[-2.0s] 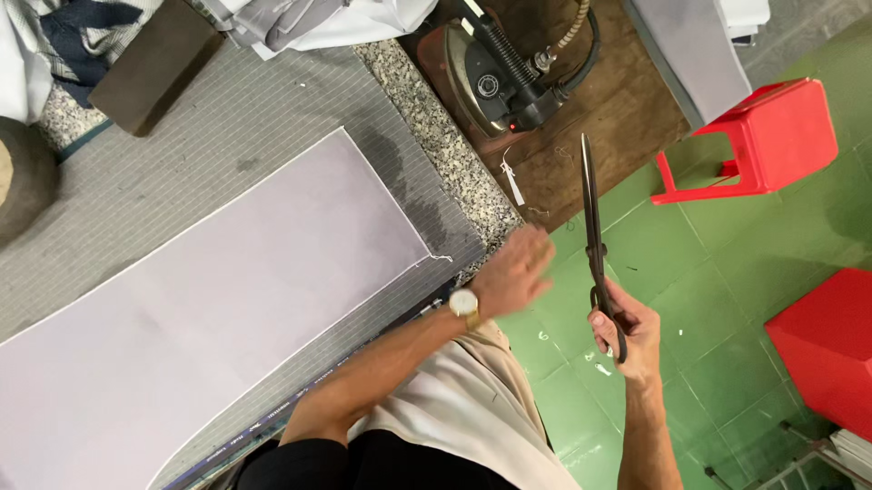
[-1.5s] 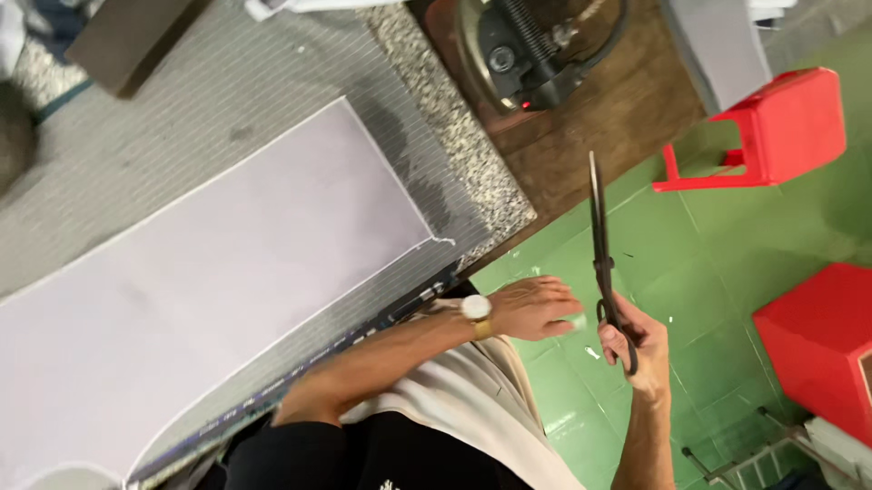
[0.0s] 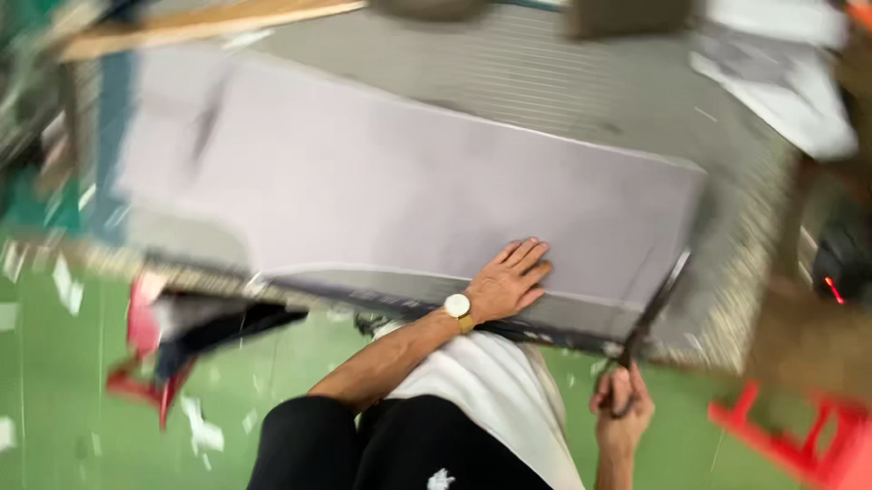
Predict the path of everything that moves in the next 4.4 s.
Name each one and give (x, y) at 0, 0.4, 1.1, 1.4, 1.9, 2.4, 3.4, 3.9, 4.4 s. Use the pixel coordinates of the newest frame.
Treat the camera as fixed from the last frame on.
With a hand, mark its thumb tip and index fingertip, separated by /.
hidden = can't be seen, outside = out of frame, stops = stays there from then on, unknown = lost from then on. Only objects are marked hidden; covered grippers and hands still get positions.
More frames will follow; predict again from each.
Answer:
large dark tailor's scissors: (643, 327) (408, 285) (311, 288) (281, 286) (286, 236) (182, 217) (392, 73) (438, 29) (445, 32)
light grey trouser fabric panel: (395, 191) (395, 191) (395, 191) (395, 191) (395, 191) (395, 191) (395, 191) (395, 191) (325, 191)
left hand: (545, 290)/(549, 267) (268, 305)/(247, 290) (257, 277)/(254, 277) (213, 286)/(214, 284) (143, 169)/(129, 168) (117, 180)/(117, 183) (42, 242)/outside (276, 213)/(277, 207) (385, 170)/(363, 161)
right hand: (620, 369)/(613, 388) (447, 323)/(442, 298) (355, 311)/(358, 288) (352, 318)/(354, 298) (313, 265)/(321, 246) (190, 230)/(215, 232) (415, 117)/(422, 81) (486, 73)/(493, 31) (431, 245)/(429, 244)

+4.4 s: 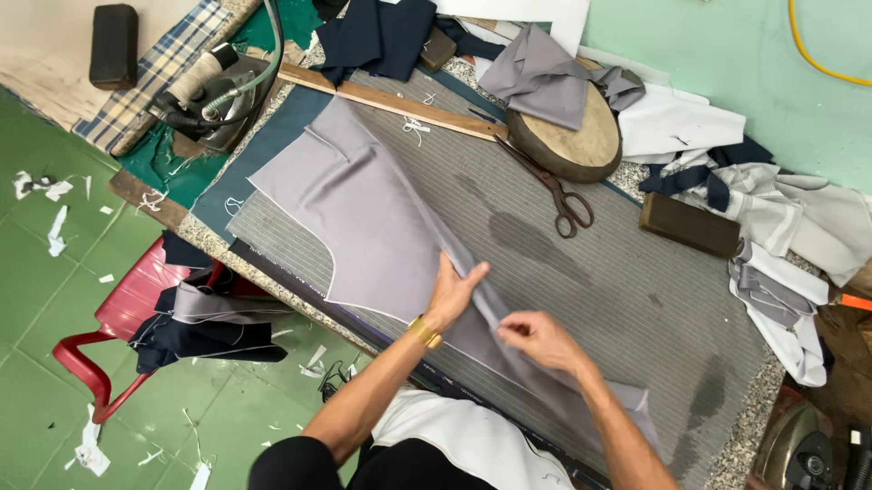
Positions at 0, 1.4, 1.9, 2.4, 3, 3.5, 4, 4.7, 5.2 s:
light grey trouser fabric panel: (422, 259) (612, 308) (518, 308) (554, 305) stops
black and steel steam iron with red light: (807, 452) (807, 452) (807, 452) (804, 460) outside (681, 450) (627, 389) (667, 422) (640, 398)
left hand: (487, 263)/(460, 247) (417, 263)/(452, 266) (439, 350)/(453, 326) (594, 397)/(618, 353) (603, 396)/(622, 350) (594, 401)/(624, 352) (545, 357)/(551, 303) (579, 379)/(598, 333) (579, 390)/(603, 341)
right hand: (500, 337)/(496, 335) (681, 399)/(681, 388) (644, 426)/(645, 417) (841, 461)/outside (831, 478)/(839, 467) (692, 456)/(691, 428) (620, 389)/(624, 382) (666, 420)/(671, 416) (641, 399)/(642, 389)

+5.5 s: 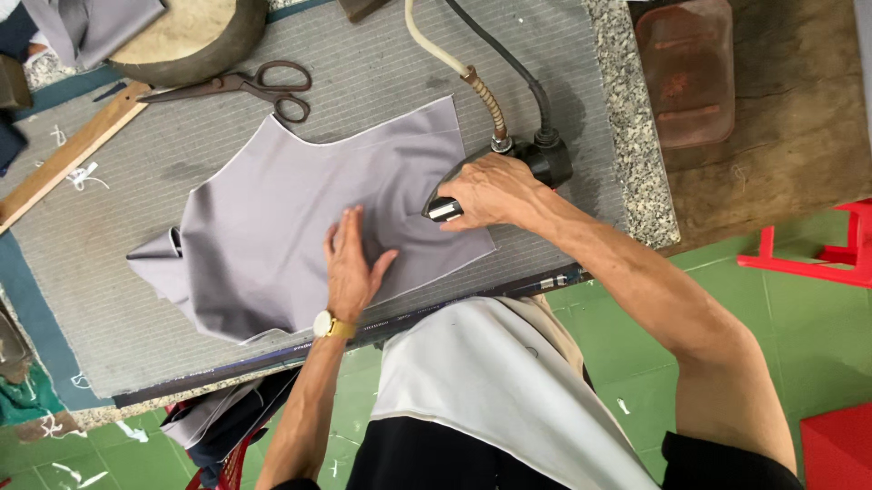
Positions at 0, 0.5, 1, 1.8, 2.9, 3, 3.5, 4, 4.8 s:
black and steel steam iron with red light: (497, 181) (509, 185) (516, 184) (438, 204) (457, 198) (444, 202) (517, 190) (604, 163) (598, 136)
dark rectangular wooden block: (362, 7) (362, 7) (362, 7) (362, 7) (258, 87) (222, 143) (379, 232) (456, 205) (391, 8)
left hand: (399, 254)/(357, 209) (395, 255)/(356, 214) (436, 243)/(404, 186) (321, 178)/(284, 143) (293, 145)/(258, 117) (257, 194)/(232, 158) (368, 272)/(344, 218) (436, 243)/(427, 183) (409, 86)/(397, 54)
right hand: (444, 229)/(456, 207) (457, 228)/(474, 213) (462, 226)/(483, 208) (386, 253)/(400, 233) (407, 239)/(418, 227) (393, 247)/(405, 231) (455, 216)/(473, 213) (549, 141)/(576, 147) (481, 251)/(474, 233)

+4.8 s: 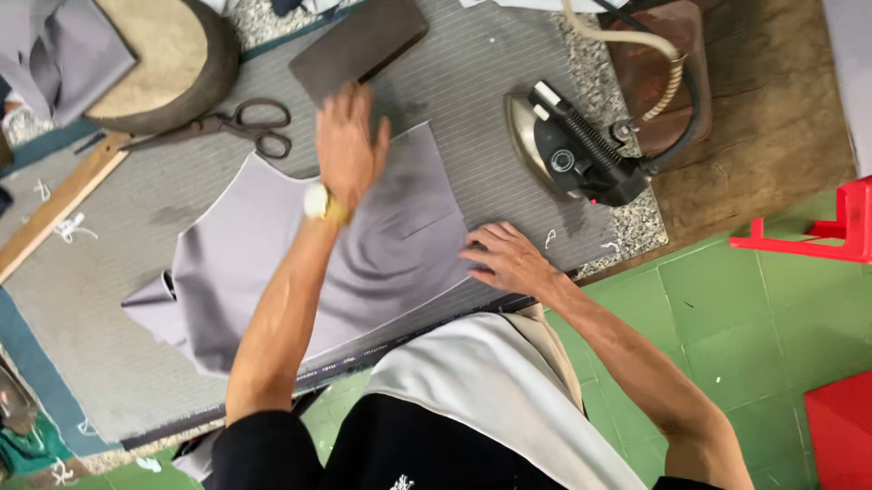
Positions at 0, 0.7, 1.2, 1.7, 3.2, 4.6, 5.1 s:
light grey trouser fabric panel: (327, 265) (313, 305) (317, 277) (295, 273) stops
black and steel steam iron with red light: (575, 152) (575, 152) (575, 152) (571, 151) (393, 228) (435, 201) (360, 231)
dark rectangular wooden block: (358, 48) (354, 61) (354, 61) (354, 61) (354, 61) (316, 85) (151, 272)
left hand: (383, 119)/(369, 89) (240, 370)/(249, 340) (235, 239)/(215, 233) (359, 297)/(321, 274) (318, 307)/(296, 294) (345, 124)/(291, 86) (194, 298)/(146, 263)
right hand: (470, 271)/(461, 254) (458, 295)/(457, 294) (441, 189)/(439, 176) (555, 142)/(565, 92) (363, 289)/(378, 268) (392, 246)/(404, 205) (324, 300)/(336, 265)

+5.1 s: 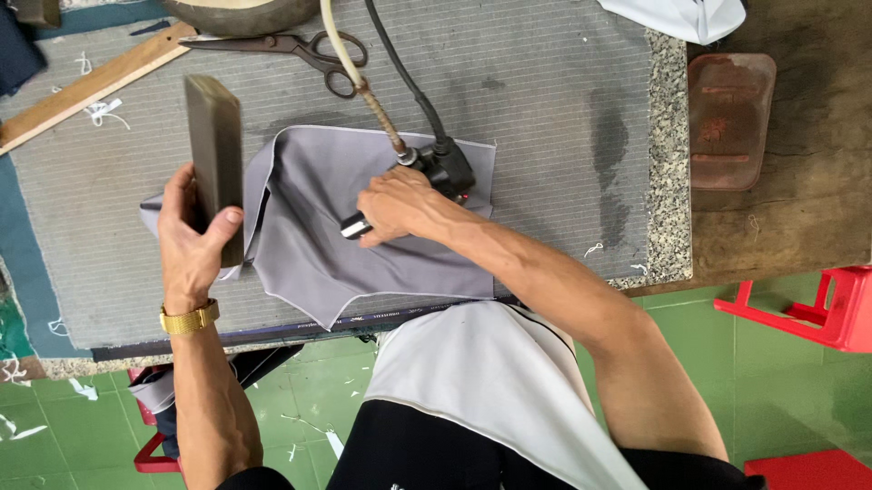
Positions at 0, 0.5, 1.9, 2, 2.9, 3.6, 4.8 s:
light grey trouser fabric panel: (320, 225) (320, 225) (320, 225) (320, 225) (384, 232) (302, 20) (338, 212)
black and steel steam iron with red light: (416, 188) (515, 222) (768, 121) (768, 120) (779, 136) stops
dark rectangular wooden block: (217, 166) (396, 209) (493, 198) (524, 138) (520, 43) stops
left hand: (242, 208)/(197, 162) (379, 246)/(372, 186) (453, 215)/(470, 171) (480, 159)/(501, 105) (440, 103)/(414, 129) (14, 72)/(32, 20) (142, 302)/(147, 307)
right hand: (360, 249)/(377, 218) (462, 267)/(480, 250) (756, 62)/(785, 96) (761, 60)/(789, 81) (657, 190)/(644, 187) (495, 107)/(506, 88) (625, 181)/(645, 152)

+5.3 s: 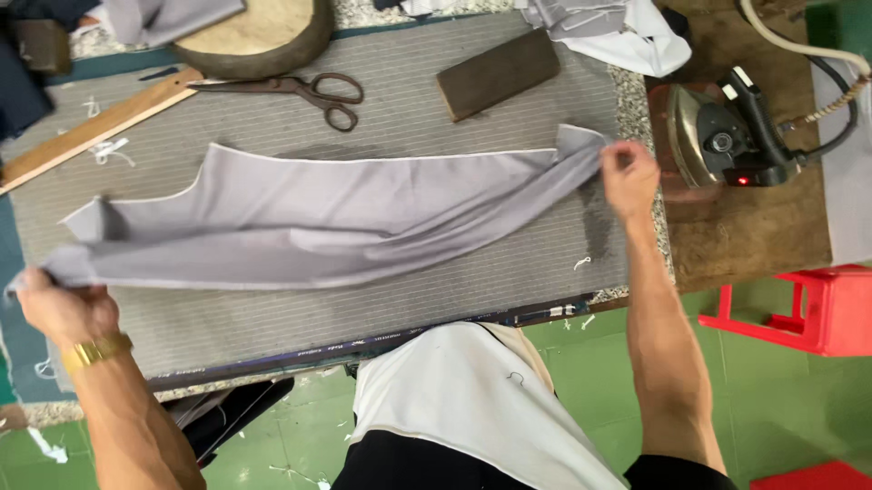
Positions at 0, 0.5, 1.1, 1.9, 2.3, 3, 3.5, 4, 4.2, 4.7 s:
light grey trouser fabric panel: (341, 225) (337, 168) (338, 227) (357, 237) stops
black and steel steam iron with red light: (729, 137) (729, 137) (729, 137) (729, 137) (729, 137) (708, 155) (697, 165) (329, 340) (206, 339) (97, 268)
left hand: (49, 268)/(46, 272) outside (85, 360)/(96, 353) (228, 241)/(191, 220) (342, 263)/(315, 232) (409, 256)/(383, 229) (403, 266)/(380, 240) (139, 318)/(102, 307) (141, 297)/(110, 271) (185, 337)/(164, 323)
right hand: (607, 149)/(607, 148) (713, 86)/(707, 90) (601, 181)/(602, 185) (539, 174)/(567, 142) (514, 258)/(522, 221) unknown

